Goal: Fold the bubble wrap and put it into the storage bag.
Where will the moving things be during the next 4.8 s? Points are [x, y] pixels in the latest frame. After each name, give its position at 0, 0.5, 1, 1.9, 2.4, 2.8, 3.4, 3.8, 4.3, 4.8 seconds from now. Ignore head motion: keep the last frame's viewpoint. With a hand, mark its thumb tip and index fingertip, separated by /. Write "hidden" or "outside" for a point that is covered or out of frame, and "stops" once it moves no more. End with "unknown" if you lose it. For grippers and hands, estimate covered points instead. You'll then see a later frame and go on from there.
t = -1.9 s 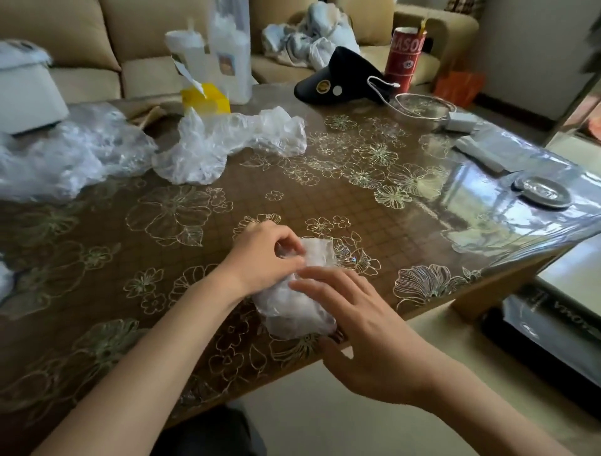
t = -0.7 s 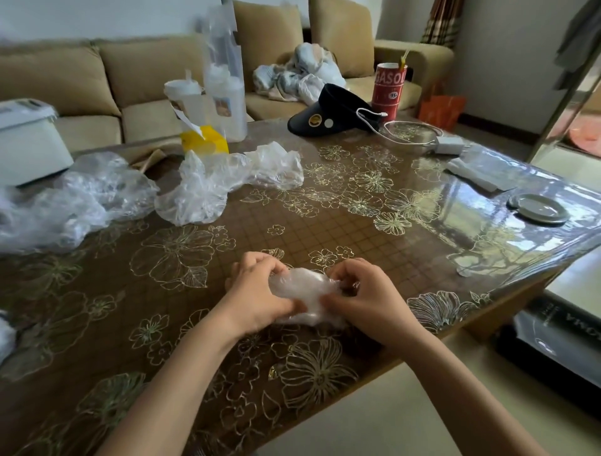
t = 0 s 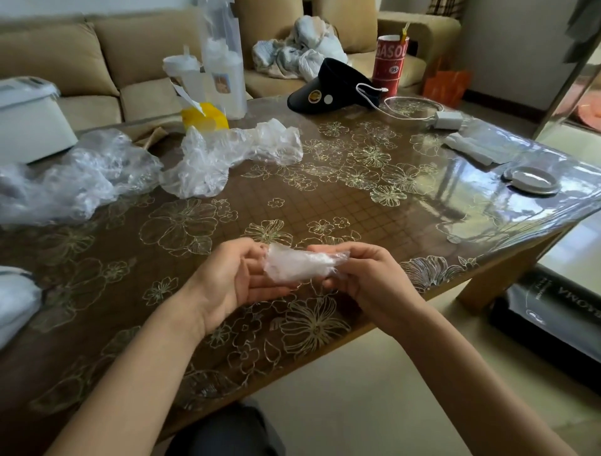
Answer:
clear plastic elastic cover: [300, 264] [235, 291] [172, 292] outside hidden hidden hidden hidden hidden hidden
clear plastic elastic cover: [194, 173] [194, 173] [194, 173] [194, 173] [194, 173] [194, 173] [194, 173] [176, 243] [190, 244] [229, 310]
white drawstring storage bag with bear print: [15, 303] [15, 303] [15, 303] outside outside outside outside stops
left hand: [273, 248]/[290, 253] [231, 290]/[227, 269] [86, 275]/[79, 257] outside outside [22, 312]/outside [68, 266]/[38, 232] [75, 245]/[85, 244] [45, 276]/[45, 268] [176, 272]/[186, 244]
right hand: [325, 264]/[313, 260] [283, 273]/[260, 266] [182, 302]/[187, 284] outside outside [46, 269]/[31, 278] [148, 231]/[143, 211] [142, 244]/[157, 200] [216, 219]/[215, 217] [235, 257]/[241, 259]

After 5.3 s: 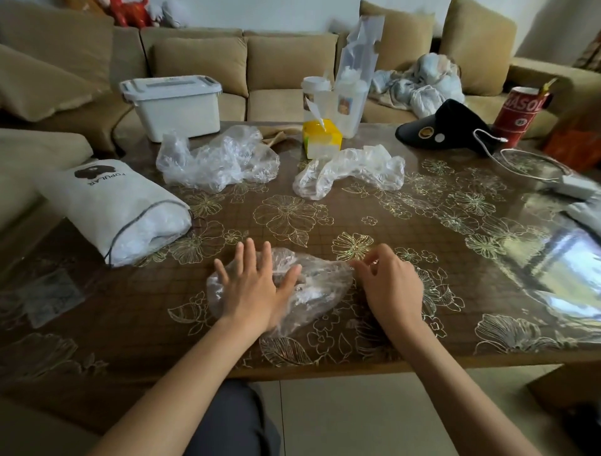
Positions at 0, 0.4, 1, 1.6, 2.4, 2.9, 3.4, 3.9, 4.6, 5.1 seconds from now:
clear plastic elastic cover: [286, 288] [276, 289] [283, 305] [284, 310] [282, 308] [283, 293] [283, 282] [282, 278] [275, 282] [281, 284]
left hand: [296, 265]/[265, 237] [242, 255]/[228, 259] [241, 255]/[243, 245] [274, 305]/[253, 256] [254, 330]/[265, 307] [238, 296]/[247, 296] [241, 262]/[225, 266] [234, 248]/[238, 264] [210, 246]/[202, 243] [283, 269]/[261, 244]
right hand: [353, 254]/[366, 256] [305, 315]/[291, 304] [348, 271]/[326, 265] [295, 314]/[306, 260] [322, 327]/[315, 318] [321, 317]/[318, 294] [326, 255]/[335, 266] [317, 237]/[324, 251] [341, 236]/[340, 237] [286, 286]/[307, 251]

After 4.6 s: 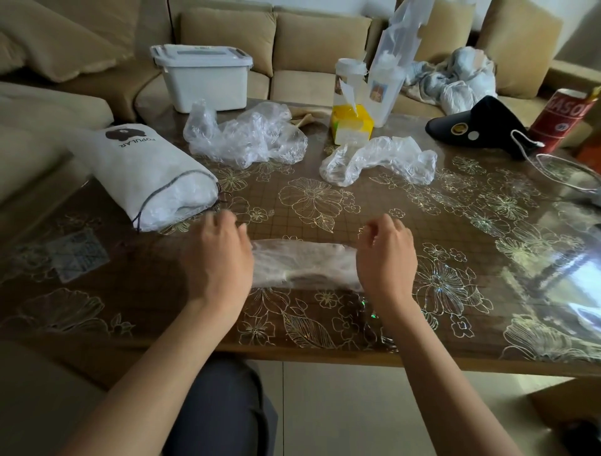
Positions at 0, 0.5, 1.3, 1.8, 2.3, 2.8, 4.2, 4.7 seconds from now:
clear plastic elastic cover: [302, 264] [306, 267] [323, 259] [304, 224] [300, 209] [298, 214] [295, 175] [307, 178]
left hand: [242, 220]/[232, 217] [311, 252]/[287, 225] [314, 246]/[313, 250] [291, 195]/[291, 193] [303, 182]/[302, 176] [282, 168]/[295, 170] [300, 176]/[299, 171] [319, 182]/[320, 179]
right hand: [372, 224]/[370, 226] [314, 269]/[334, 237] [326, 215]/[317, 228] [304, 195]/[303, 200] [314, 178]/[308, 175] [321, 191]/[309, 184] [303, 192]/[297, 194] [312, 183]/[318, 197]

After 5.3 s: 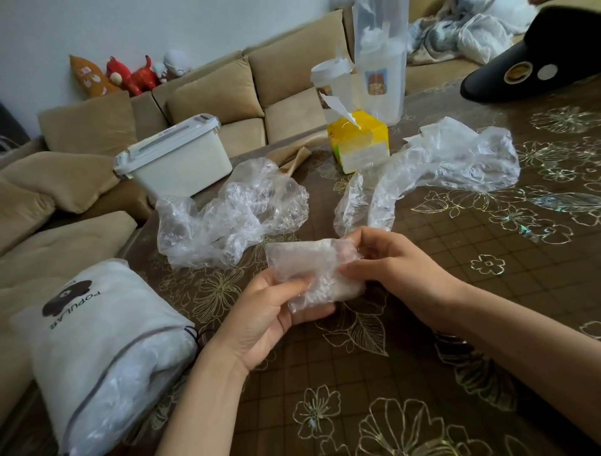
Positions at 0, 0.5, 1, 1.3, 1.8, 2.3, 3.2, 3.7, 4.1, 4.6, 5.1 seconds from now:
clear plastic elastic cover: [315, 271] [324, 272] [318, 281] [328, 274] [325, 272] [327, 277] [102, 418] [124, 385] [180, 372] hidden hidden
white drawstring storage bag with bear print: [99, 348] [99, 348] [99, 348] [99, 348] [99, 348] [99, 348] [89, 335] [90, 341] [108, 334] [136, 323] [125, 325]
left hand: [316, 285]/[325, 263] [308, 271]/[326, 266] [321, 277]/[331, 269] [331, 274]/[328, 261] [323, 278]/[320, 269] [275, 288]/[278, 281] [94, 405]/[60, 339] [80, 373]/[79, 315] [120, 381]/[133, 325] [153, 385]/[116, 347] [141, 372]/[99, 309]
right hand: [335, 269]/[338, 260] [350, 262]/[344, 273] [349, 278]/[335, 289] [331, 247]/[322, 238] [327, 271]/[334, 262] [339, 278]/[343, 271] [118, 398]/[103, 394] [119, 358]/[156, 324] [170, 335]/[207, 285] [146, 348]/[174, 305] [130, 402]/[119, 392]

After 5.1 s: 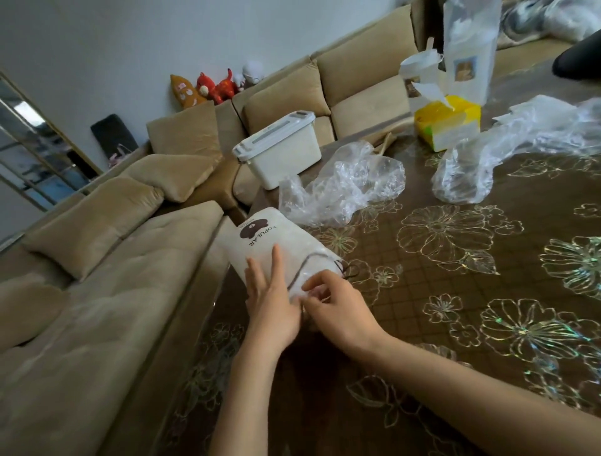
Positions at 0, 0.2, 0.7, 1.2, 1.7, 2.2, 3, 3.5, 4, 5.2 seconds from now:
clear plastic elastic cover: [470, 167] [470, 167] [470, 167] [470, 167] [448, 188] [447, 243] [462, 253] [449, 259] [457, 261] [464, 227]
left hand: [300, 284]/[272, 239] [290, 299]/[263, 247] [336, 289]/[308, 243] [440, 235]/[421, 224] [399, 196]/[396, 196] [408, 209]/[414, 205] [401, 197]/[404, 183] [476, 252]/[423, 211] [425, 236]/[405, 236] [456, 253]/[460, 255]
right hand: [306, 293]/[300, 285] [301, 293]/[294, 288] [322, 233]/[299, 252] [466, 185]/[472, 154] [491, 150]/[484, 160] [476, 197]/[458, 205] [460, 211]/[453, 199] [452, 233]/[448, 200] [479, 201]/[494, 200] [502, 206]/[524, 202]

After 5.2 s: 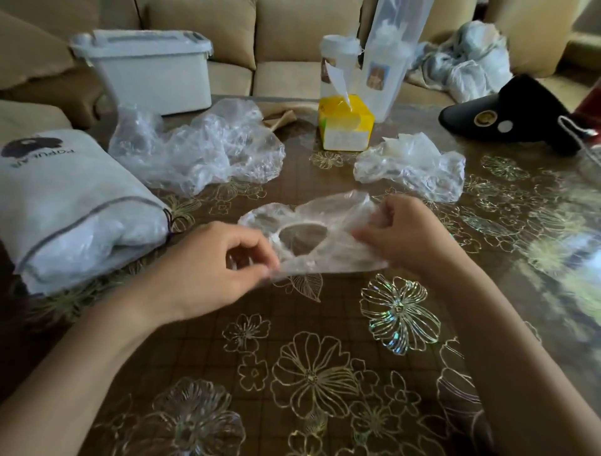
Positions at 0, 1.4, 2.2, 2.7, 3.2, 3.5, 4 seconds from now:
clear plastic elastic cover: [317, 237] [299, 250] [299, 253] [301, 254] [318, 227] [325, 274] [328, 283]
left hand: [284, 270]/[286, 274] [271, 297]/[265, 264] [245, 218]/[238, 252] [276, 202]/[256, 193] [327, 185]/[319, 194] [306, 223]/[299, 237] [369, 245]/[362, 206]
right hand: [353, 227]/[371, 230] [349, 247]/[362, 254] [344, 221]/[373, 249] [356, 215]/[362, 213] [406, 195]/[401, 194] [418, 190]/[412, 187] [373, 222]/[359, 217]

